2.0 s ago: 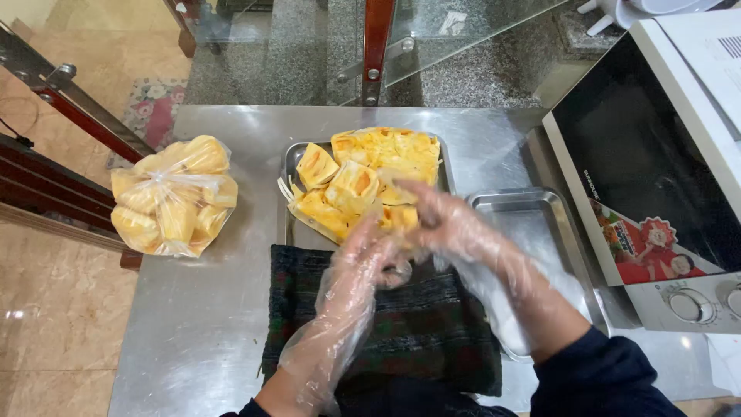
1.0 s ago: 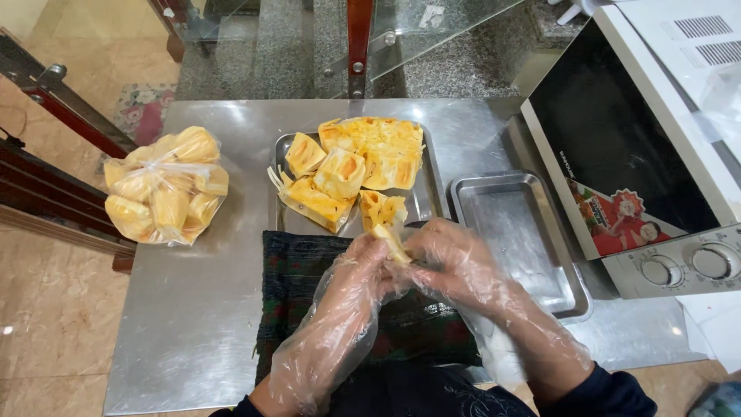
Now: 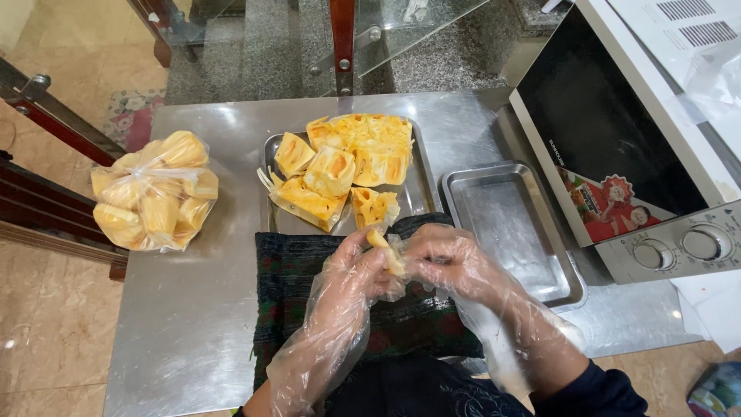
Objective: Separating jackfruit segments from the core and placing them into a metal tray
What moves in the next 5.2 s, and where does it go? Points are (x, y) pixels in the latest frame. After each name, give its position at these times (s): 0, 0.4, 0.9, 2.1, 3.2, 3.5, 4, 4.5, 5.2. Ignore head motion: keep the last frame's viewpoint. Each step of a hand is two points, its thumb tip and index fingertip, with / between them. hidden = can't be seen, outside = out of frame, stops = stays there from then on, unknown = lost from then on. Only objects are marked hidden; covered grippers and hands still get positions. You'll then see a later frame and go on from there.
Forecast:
small yellow jackfruit segment: (386, 250) (387, 253) (387, 248) (395, 252) (351, 239) (349, 235) (368, 251) (389, 252) (404, 238)
left hand: (382, 250)/(379, 228) (383, 252)/(382, 232) (393, 258)/(386, 232) (396, 270)/(394, 235) (351, 247)/(347, 213) (350, 246)/(345, 209) (367, 261)/(362, 235) (386, 259)/(383, 239) (366, 233)/(388, 236)
right hand: (405, 269)/(398, 266) (407, 267)/(403, 266) (406, 268)/(405, 269) (405, 263)/(398, 258) (417, 254)/(416, 261) (405, 288)/(394, 268) (415, 289)/(418, 261) (433, 262)/(449, 230) (413, 245)/(411, 224)

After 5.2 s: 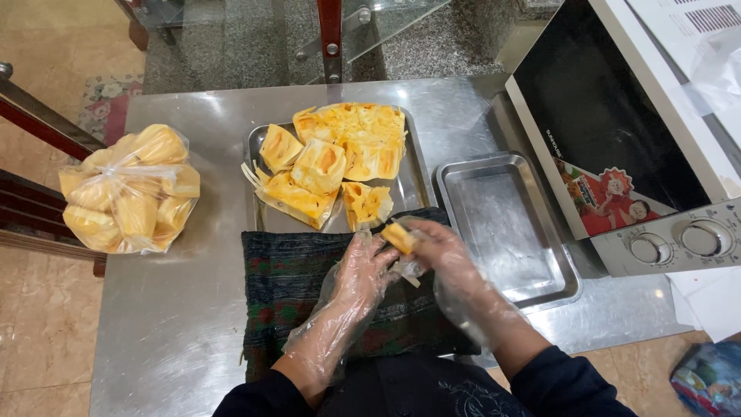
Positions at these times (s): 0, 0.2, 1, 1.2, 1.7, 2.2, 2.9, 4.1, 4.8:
small yellow jackfruit segment: (398, 237) (420, 225) (515, 174) stops
jackfruit chunk with white fibres: (367, 204) (367, 204) (367, 204) (367, 204) (367, 204) (367, 204) (361, 205) (355, 218) (378, 247)
left hand: (358, 231)/(381, 234) (358, 236)/(386, 236) (373, 243)/(392, 242) (371, 244)/(389, 243) (373, 244)/(391, 243) (365, 248)/(375, 262) (343, 245)/(341, 246) (347, 240)/(324, 204) (371, 257)/(350, 190)
right hand: (407, 245)/(405, 221) (441, 235)/(426, 219) (511, 183)/(521, 180) (519, 182)/(525, 176) (510, 160)/(527, 164) (440, 179)/(441, 169) (353, 215)/(372, 183) (394, 222)/(387, 169) (392, 230)/(381, 223)

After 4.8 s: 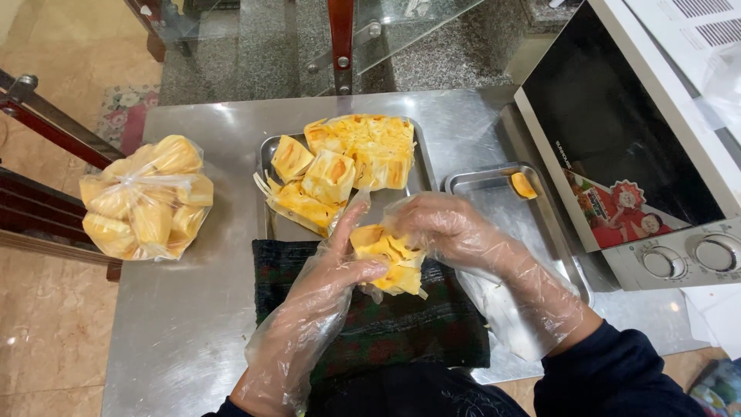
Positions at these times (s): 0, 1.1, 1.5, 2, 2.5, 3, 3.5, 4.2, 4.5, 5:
jackfruit chunk with white fibres: (388, 258) (330, 229) (322, 227) (330, 227) (330, 226) (346, 220) (360, 229) (361, 231) (354, 239) (322, 233)
pale jackfruit wedge: hidden hidden hidden hidden hidden hidden hidden hidden (384, 226) (393, 148)
left hand: (382, 268)/(361, 202) (300, 238)/(304, 209) (296, 232)/(295, 208) (307, 234)/(301, 213) (322, 235)/(303, 208) (308, 208)/(322, 189) (361, 252)/(323, 212) (357, 242)/(335, 199) (346, 234)/(338, 204) (286, 223)/(314, 204)
right hand: (403, 242)/(391, 235) (378, 201)/(380, 191) (358, 202)/(362, 193) (354, 206)/(359, 207) (360, 183)/(354, 163) (362, 249)/(350, 184) (373, 267)/(367, 184) (363, 267)/(363, 182) (373, 265)/(372, 177) (375, 169)/(387, 109)

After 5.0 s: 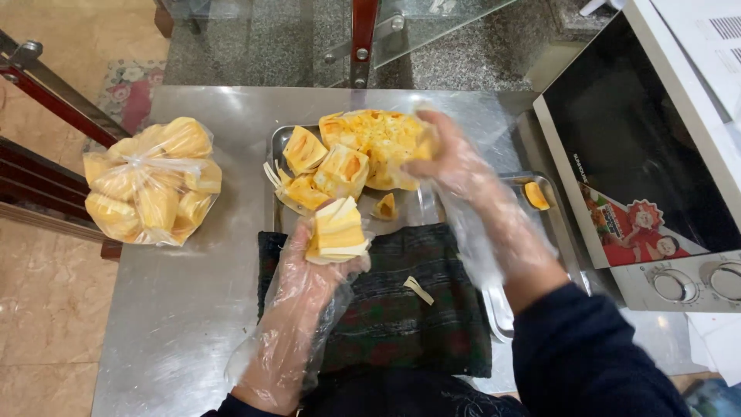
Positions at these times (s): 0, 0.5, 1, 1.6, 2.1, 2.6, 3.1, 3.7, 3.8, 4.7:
jackfruit chunk with white fibres: (337, 233) (348, 245) (370, 260) (384, 282) (385, 293) (394, 296) (386, 282) (383, 270) (384, 267) (385, 239)
pale jackfruit wedge: (415, 151) (379, 129) (388, 140) stops
left hand: (302, 221)/(330, 203) (327, 241)/(333, 206) (360, 254)/(349, 196) (374, 282)/(366, 209) (380, 295)/(376, 224) (380, 286)/(379, 217) (385, 281)/(363, 211) (385, 287)/(349, 198) (389, 264)/(350, 194) (380, 276)/(372, 220)
right hand: (395, 170)/(412, 109) (376, 134)/(371, 96) (382, 247)/(367, 238) (400, 269)/(389, 265) (402, 281)/(389, 269) (413, 277)/(400, 272) (411, 278)/(389, 259) (437, 256)/(426, 197) (425, 276)/(405, 207) (403, 296)/(406, 202)

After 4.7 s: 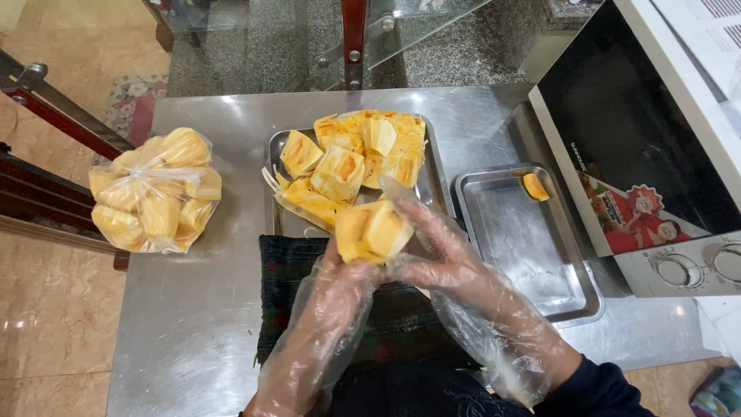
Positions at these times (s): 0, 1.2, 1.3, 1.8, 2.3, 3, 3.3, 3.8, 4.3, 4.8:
jackfruit chunk with white fibres: (373, 232) (383, 265) (377, 258) (368, 247) (379, 250) (384, 257) (386, 261) (375, 258) (375, 256) (359, 246)
thin jackfruit fibre strand: hidden (423, 235) (434, 227) (398, 278) stops
left hand: (372, 269)/(362, 215) (371, 288)/(379, 228) (365, 288)/(364, 218) (371, 273)/(353, 222) (373, 274)/(372, 238) (382, 284)/(382, 254) (387, 285)/(382, 264) (369, 282)/(360, 250) (370, 278)/(369, 251) (366, 273)/(336, 234)
right hand: (388, 286)/(390, 194) (445, 223)/(427, 215) (459, 219)/(441, 215) (411, 267)/(406, 249) (405, 251)/(403, 249) (406, 255)/(405, 259) (401, 262)/(412, 265) (408, 254)/(392, 251) (405, 253)/(400, 255) (407, 272)/(401, 275)

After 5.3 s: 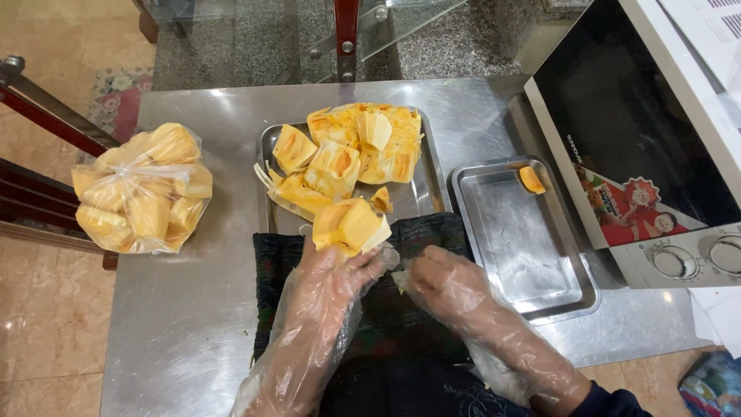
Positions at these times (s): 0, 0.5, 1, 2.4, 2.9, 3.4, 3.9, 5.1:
jackfruit chunk with white fibres: (350, 227) (361, 237) (381, 265) (333, 226) (365, 231) (411, 258) (372, 247) (331, 237)
left hand: (333, 248)/(333, 207) (348, 264)/(352, 208) (388, 297)/(373, 233) (299, 238)/(339, 213) (377, 266)/(374, 201) (360, 212)/(396, 237) (355, 238)/(360, 208) (294, 218)/(332, 196)
right hand: (413, 279)/(419, 276) (419, 252)/(408, 243) (417, 249)/(412, 249) (422, 277)/(429, 282) (367, 277)/(386, 207) (420, 300)/(405, 219) (429, 249)/(420, 219) (423, 263)/(427, 261)

